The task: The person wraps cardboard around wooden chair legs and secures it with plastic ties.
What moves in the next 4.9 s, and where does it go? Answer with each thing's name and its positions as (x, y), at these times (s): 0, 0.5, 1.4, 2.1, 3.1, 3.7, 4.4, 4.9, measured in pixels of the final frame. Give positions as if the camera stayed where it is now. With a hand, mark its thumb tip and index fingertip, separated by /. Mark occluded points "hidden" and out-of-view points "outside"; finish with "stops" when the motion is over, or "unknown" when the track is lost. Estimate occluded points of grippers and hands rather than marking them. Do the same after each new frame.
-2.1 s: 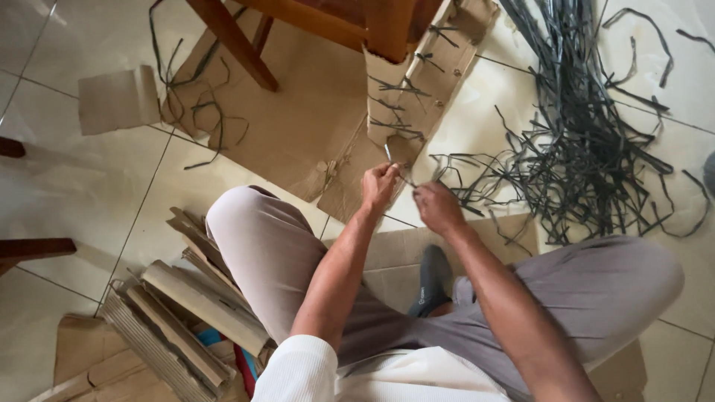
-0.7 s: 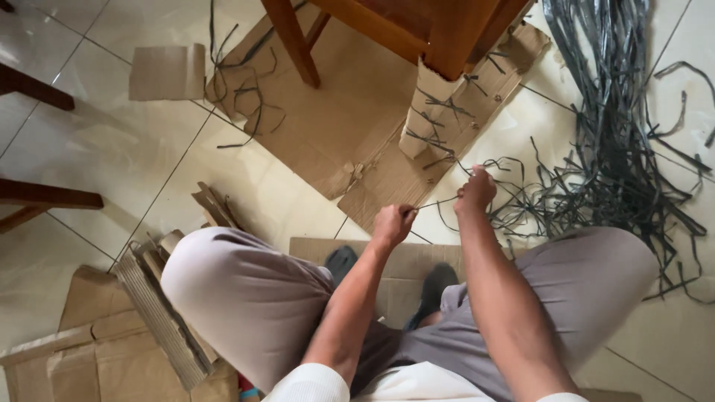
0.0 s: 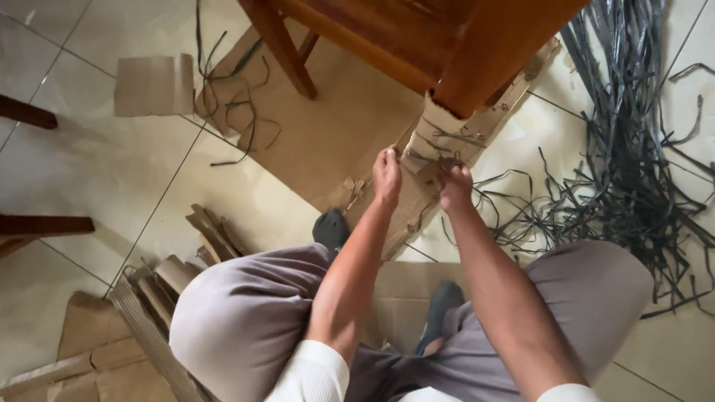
short dark plastic tie: (425, 168) (420, 173) (412, 170) (401, 183) stops
left hand: (391, 150)/(398, 148) (401, 136)/(415, 143) (396, 149)/(398, 155) (396, 184)/(390, 181) (403, 183)/(404, 184) (402, 190)/(403, 189) (394, 183)/(390, 184) (393, 175)/(401, 178)
right hand: (452, 162)/(449, 159) (426, 168)/(424, 158) (425, 173)/(426, 169) (410, 188)/(408, 190) (397, 196)/(398, 195) (400, 179)/(404, 172) (403, 187)/(399, 176) (401, 182)/(404, 180)

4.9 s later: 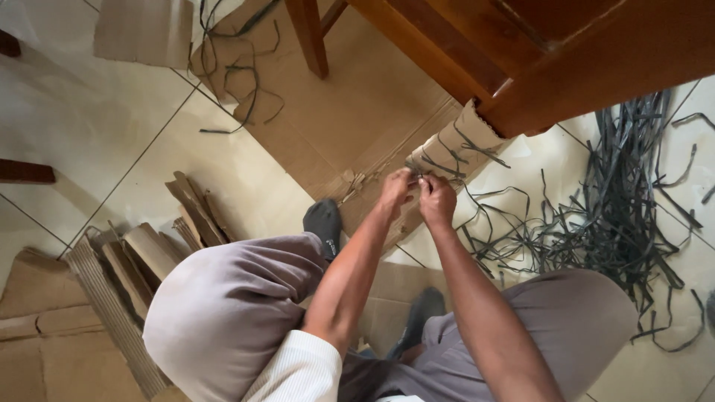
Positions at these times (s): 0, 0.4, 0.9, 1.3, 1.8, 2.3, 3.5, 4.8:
left hand: (409, 169)/(416, 173) (415, 175)/(419, 174) (415, 185)/(416, 176) (413, 181)/(411, 178) (412, 175)/(409, 172) (410, 177)/(417, 170) (408, 179)/(411, 173) (419, 173)/(418, 174)
right hand: (421, 178)/(424, 177) (422, 177)/(426, 174) (423, 185)/(422, 178) (432, 182)/(436, 180) (444, 177)/(446, 179) (437, 181)/(440, 181) (430, 184)/(433, 180) (423, 182)/(425, 180)

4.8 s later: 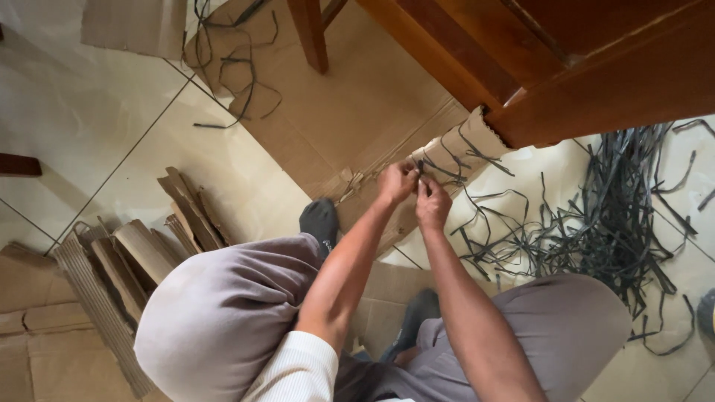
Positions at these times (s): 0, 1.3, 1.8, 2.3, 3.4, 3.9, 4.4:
short dark plastic tie: (419, 166) (414, 170) (415, 169) (414, 170) (417, 178) (432, 169) (450, 180)
left hand: (417, 171)/(415, 172) (411, 180)/(414, 170) (410, 169)/(410, 165) (408, 162)/(406, 160) (415, 171)/(415, 171) (426, 151)/(429, 156) outside
right hand: (421, 180)/(422, 177) (417, 177)/(420, 173) (418, 178)/(422, 178) (420, 182)/(424, 184) (420, 191)/(421, 195) (435, 182)/(433, 188) (667, 114)/(647, 110)

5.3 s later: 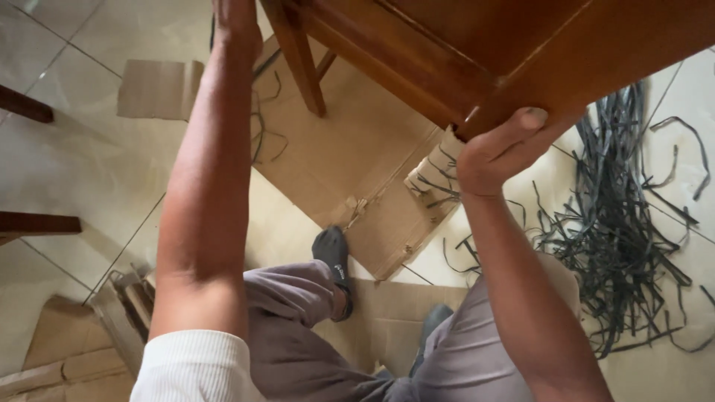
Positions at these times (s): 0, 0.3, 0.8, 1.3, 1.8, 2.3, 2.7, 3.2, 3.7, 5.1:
wooden chair: (452, 54) (439, 44) (424, 32) (417, 49) (413, 67) (423, 79) (430, 84) (432, 77) (416, 76) (416, 76)
long dark plastic tie: (287, 191) (287, 191) (287, 191) (287, 191) (287, 191) (287, 191) (287, 191) (287, 191) (287, 191) (464, 166)
left hand: (241, 54)/(261, 53) outside outside (258, 13)/(265, 20) (402, 110)/(363, 115) (426, 118)/(394, 102) (466, 103)/(446, 51) (460, 89)/(441, 43) (353, 195)/(350, 184) (474, 183)/(478, 173)
right hand: (537, 120)/(589, 80) (516, 91)/(542, 53) (522, 59)/(548, 22) (590, 29)/outside (608, 38)/(629, 4) (572, 49)/(610, 17) (470, 138)/(475, 116) (404, 248)/(399, 225) (441, 248)/(438, 242) (508, 201)/(492, 206)

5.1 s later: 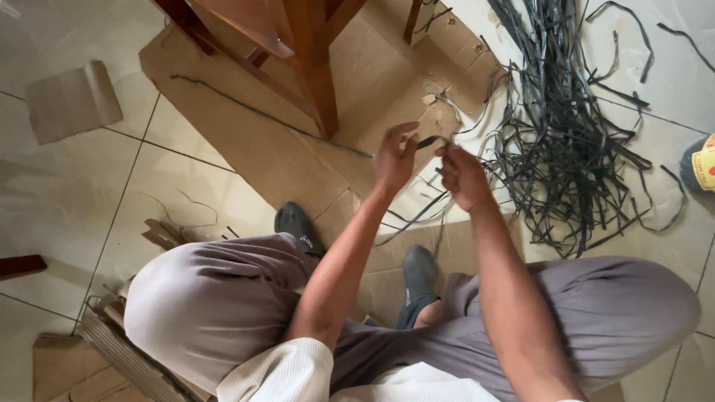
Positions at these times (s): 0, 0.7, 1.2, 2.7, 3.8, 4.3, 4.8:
wooden chair: (296, 39) (296, 39) (296, 39) (296, 39) (282, 40) (283, 26) (274, 32)
long dark plastic tie: (324, 138) (326, 164) (372, 152) (616, 55) hidden hidden hidden
left hand: (415, 139)/(417, 126) (359, 153)/(366, 157) (442, 159)/(440, 155) (404, 165)/(400, 149) unknown
right hand: (454, 147)/(440, 157) (576, 92)/(579, 103) (449, 141)/(444, 151) (589, 73)/(599, 63) (336, 36)/outside (320, 20)/outside (223, 100)/(286, 28)

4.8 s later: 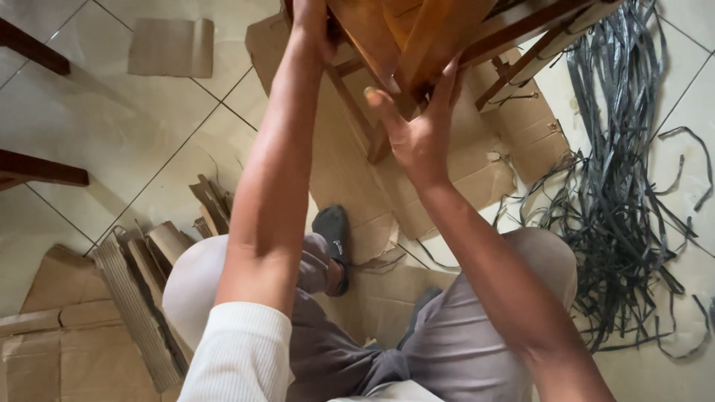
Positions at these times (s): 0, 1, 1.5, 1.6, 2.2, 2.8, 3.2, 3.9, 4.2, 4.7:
wooden chair: (430, 50) (422, 69) (431, 86) stops
folded cardboard strip: (210, 205) (210, 205) (210, 205) (210, 205) (210, 205) (221, 251) (205, 244) (339, 172) (401, 170) (465, 169)
right hand: (376, 96)/(455, 53) (468, 137)/(497, 79) (487, 167)/(497, 139) (473, 180)/(478, 160) (361, 242)/(366, 235) (317, 273)/(320, 260) (320, 270)/(322, 256) (343, 201)/(337, 179) (395, 202)/(399, 192) (455, 189)/(475, 166)

